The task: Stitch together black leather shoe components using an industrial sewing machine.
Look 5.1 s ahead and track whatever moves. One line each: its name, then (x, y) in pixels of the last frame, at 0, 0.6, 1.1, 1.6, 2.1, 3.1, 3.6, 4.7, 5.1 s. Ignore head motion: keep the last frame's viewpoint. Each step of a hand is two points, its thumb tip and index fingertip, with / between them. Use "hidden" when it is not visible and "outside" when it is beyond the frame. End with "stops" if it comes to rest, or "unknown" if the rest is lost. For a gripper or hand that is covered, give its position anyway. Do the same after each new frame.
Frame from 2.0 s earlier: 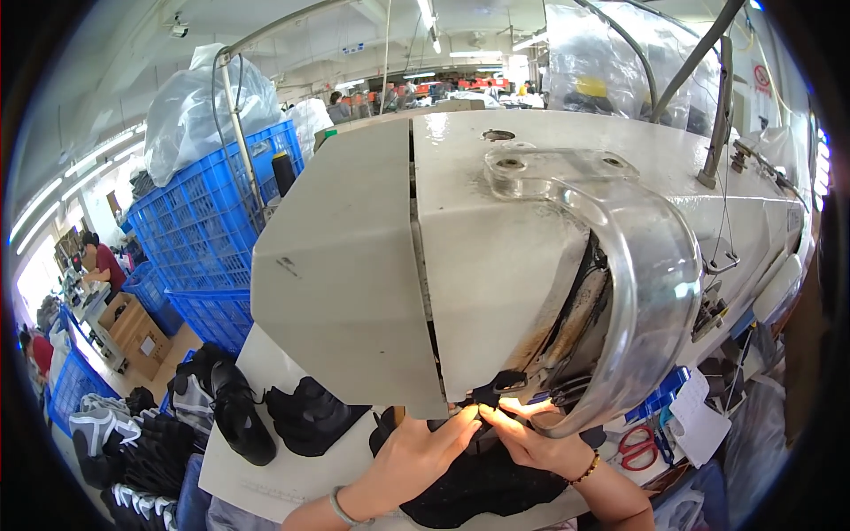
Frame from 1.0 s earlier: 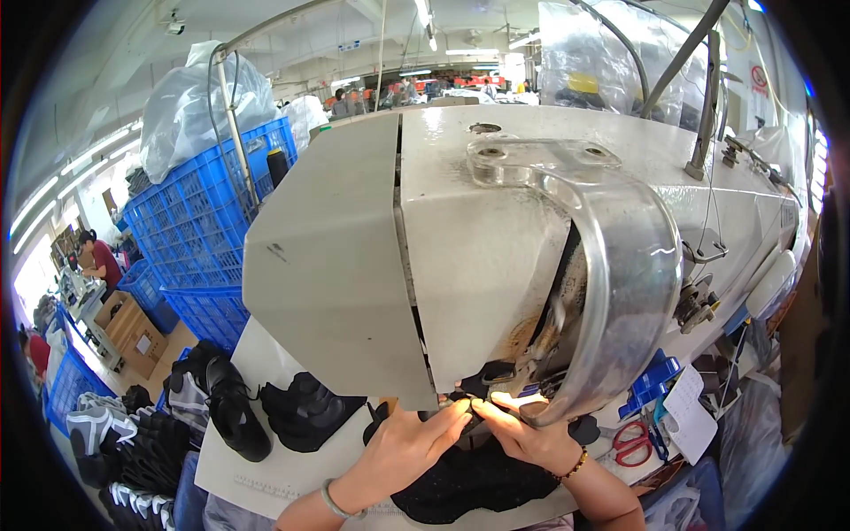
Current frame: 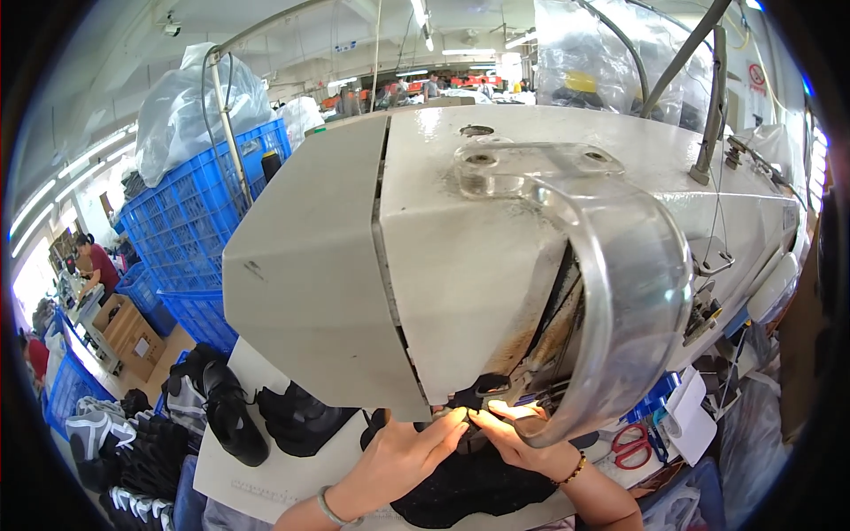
black leather shoe panel with tab: (470, 426) (475, 423) (472, 428) (456, 425) (453, 428) (449, 428) (447, 425) (451, 437) (458, 434)
left hand: (456, 440)/(457, 420) (460, 432)/(458, 413) (452, 433)/(446, 413) (438, 435)/(443, 418) (439, 436)/(442, 416) (421, 432)/(433, 419) (410, 428)/(438, 417) (409, 427)/(449, 422) (416, 427)/(452, 423)
right hand: (496, 425)/(476, 415) (495, 424)/(481, 409) (481, 439)/(469, 440) (466, 429)/(447, 444) (480, 437)/(467, 423) (479, 432)/(465, 419) (478, 432)/(463, 422) stops

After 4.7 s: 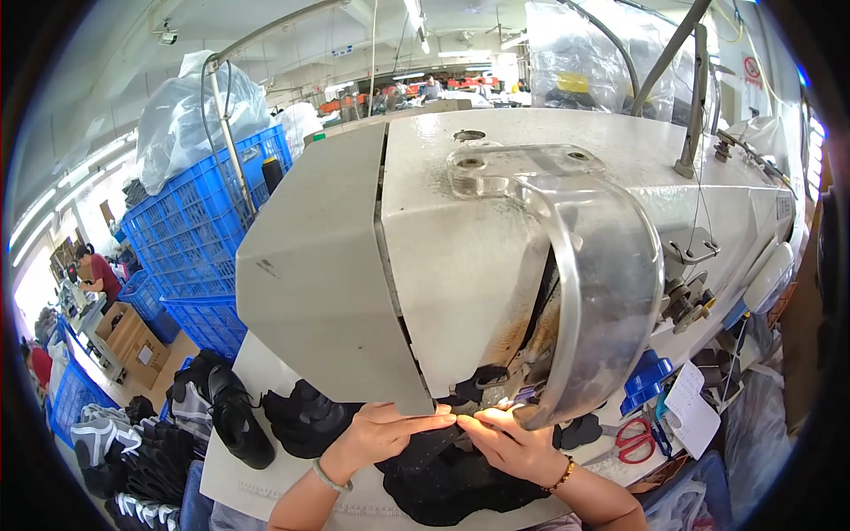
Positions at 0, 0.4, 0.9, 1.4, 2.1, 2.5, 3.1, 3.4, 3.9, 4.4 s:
black leather shoe panel with tab: (453, 433) (459, 430) (470, 428) (474, 424) (473, 424) (473, 424) (468, 420) (468, 417) (458, 421) (457, 419)
left hand: (411, 424)/(450, 417) (418, 424)/(453, 419) (432, 430)/(461, 418) (439, 442)/(463, 418) (442, 437)/(458, 419) (449, 435)/(458, 419) (448, 439)/(459, 432) (442, 444)/(457, 432) (413, 387)/(419, 374) (427, 415)/(440, 397)
right hand: (475, 433)/(462, 422) (478, 430)/(463, 423) (485, 425)/(475, 420) (494, 424)/(487, 413) (501, 429)/(486, 424) (503, 428)/(483, 425) (497, 437)/(475, 433) (497, 431)/(476, 430) stops

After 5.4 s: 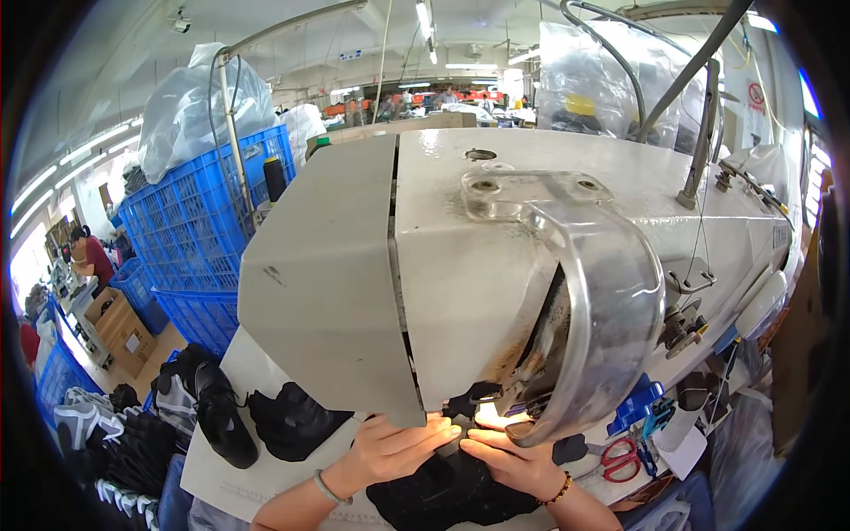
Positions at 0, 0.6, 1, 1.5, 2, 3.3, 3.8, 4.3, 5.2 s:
right hand: (484, 448)/(462, 445) (493, 439)/(465, 437) (494, 443)/(464, 438) (497, 443)/(467, 435) (482, 448)/(467, 436) (496, 444)/(466, 435) (484, 450)/(477, 433) (481, 440)/(476, 423) (479, 441)/(478, 425)

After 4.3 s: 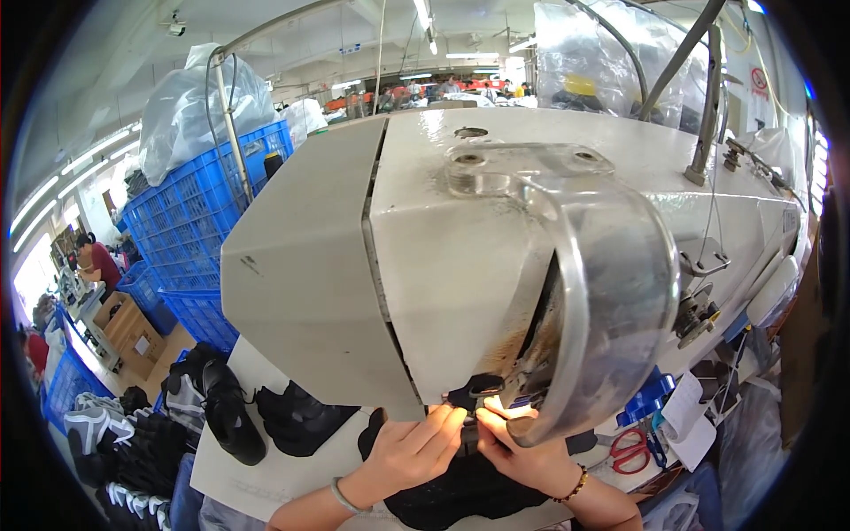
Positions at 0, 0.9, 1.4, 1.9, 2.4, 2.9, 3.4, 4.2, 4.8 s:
black leather shoe panel with tab: (470, 422) (471, 420) (473, 416) (468, 419) (466, 413) (472, 413) (475, 407) (467, 403) (463, 404)
left hand: (451, 430)/(457, 415) (452, 432)/(459, 417) (458, 432)/(459, 413) (444, 434)/(440, 418) (439, 426)/(449, 411) (445, 431)/(454, 418) (433, 429)/(441, 415) (437, 393)/(440, 394) (439, 397)/(439, 393)
right hand: (486, 433)/(481, 415) (484, 433)/(483, 417) (490, 423)/(490, 406) (494, 432)/(476, 409) (497, 426)/(472, 406) (495, 433)/(493, 419) (495, 419)/(503, 419) (492, 411)/(497, 396) (492, 410)/(487, 398)

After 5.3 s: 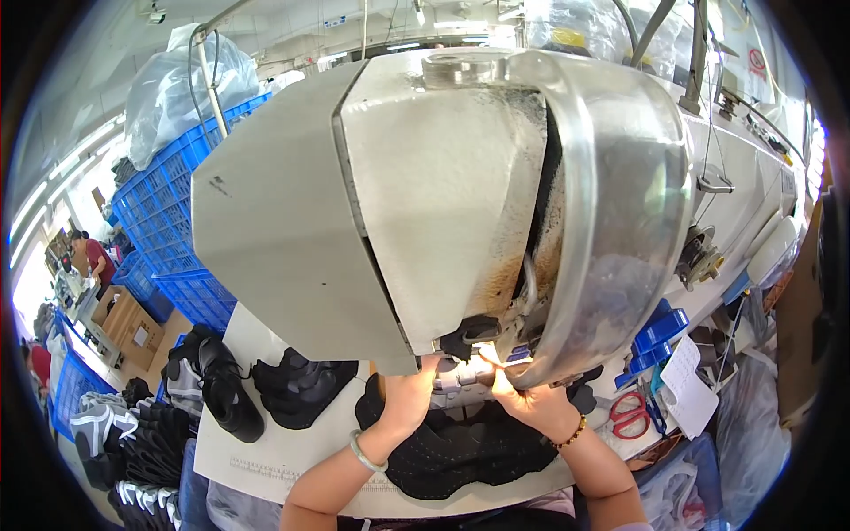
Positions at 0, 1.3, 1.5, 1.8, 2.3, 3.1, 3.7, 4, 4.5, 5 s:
black leather shoe panel with tab: (465, 365) (465, 363) (469, 362) (441, 414) (387, 501) (449, 462) (465, 458) (469, 461) (463, 453) (394, 448)
left hand: (435, 361)/(438, 358) (441, 349)/(446, 351) (436, 349)/(445, 357) (362, 358)/(365, 354) (400, 463)/(416, 477) (429, 464)/(420, 447) (449, 464)/(448, 456) (456, 465)/(459, 452) (440, 455)/(441, 442) (358, 438)/(353, 426)
right hand: (493, 375)/(485, 358) (496, 376)/(495, 360) (506, 373)/(511, 355) (542, 376)/(539, 364) (454, 488)/(464, 472) (492, 457)/(501, 443) (488, 448)/(481, 439) (485, 453)/(477, 441) (492, 460)/(474, 409) (523, 443)/(511, 436)

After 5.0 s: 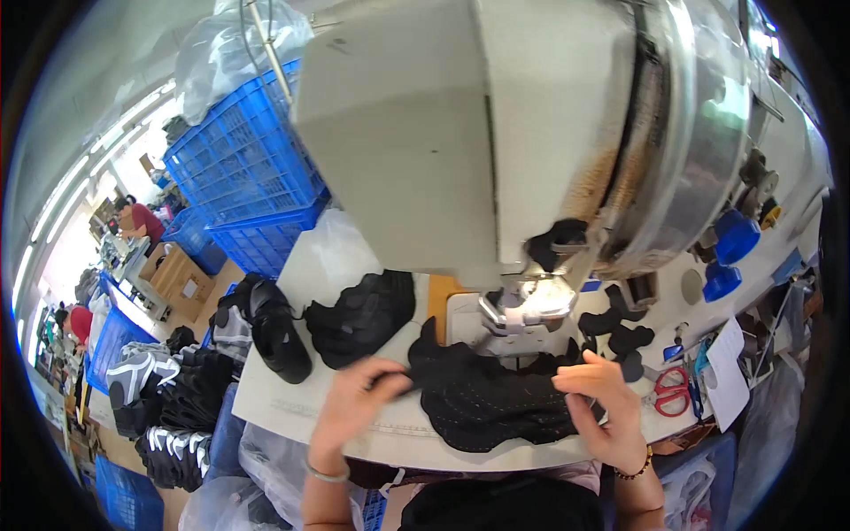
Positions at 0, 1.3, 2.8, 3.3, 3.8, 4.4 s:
small black leather tab: (630, 368) (622, 367) (530, 419) (513, 420) (519, 385) (518, 404)
curved black leather shoe panel: (365, 337) (365, 337) (365, 337) (365, 337) (371, 332) (492, 408)
left hand: (404, 381)/(400, 369) (507, 410)/(517, 376) (506, 443)/(525, 401) (480, 419)/(486, 400) (366, 349)/(356, 341) (487, 420)/(488, 387)
right hand: (573, 397)/(564, 387) (627, 376)/(642, 352) (550, 412)/(561, 402) (535, 418)/(545, 409) (543, 389)/(556, 384) (529, 414)/(521, 411)

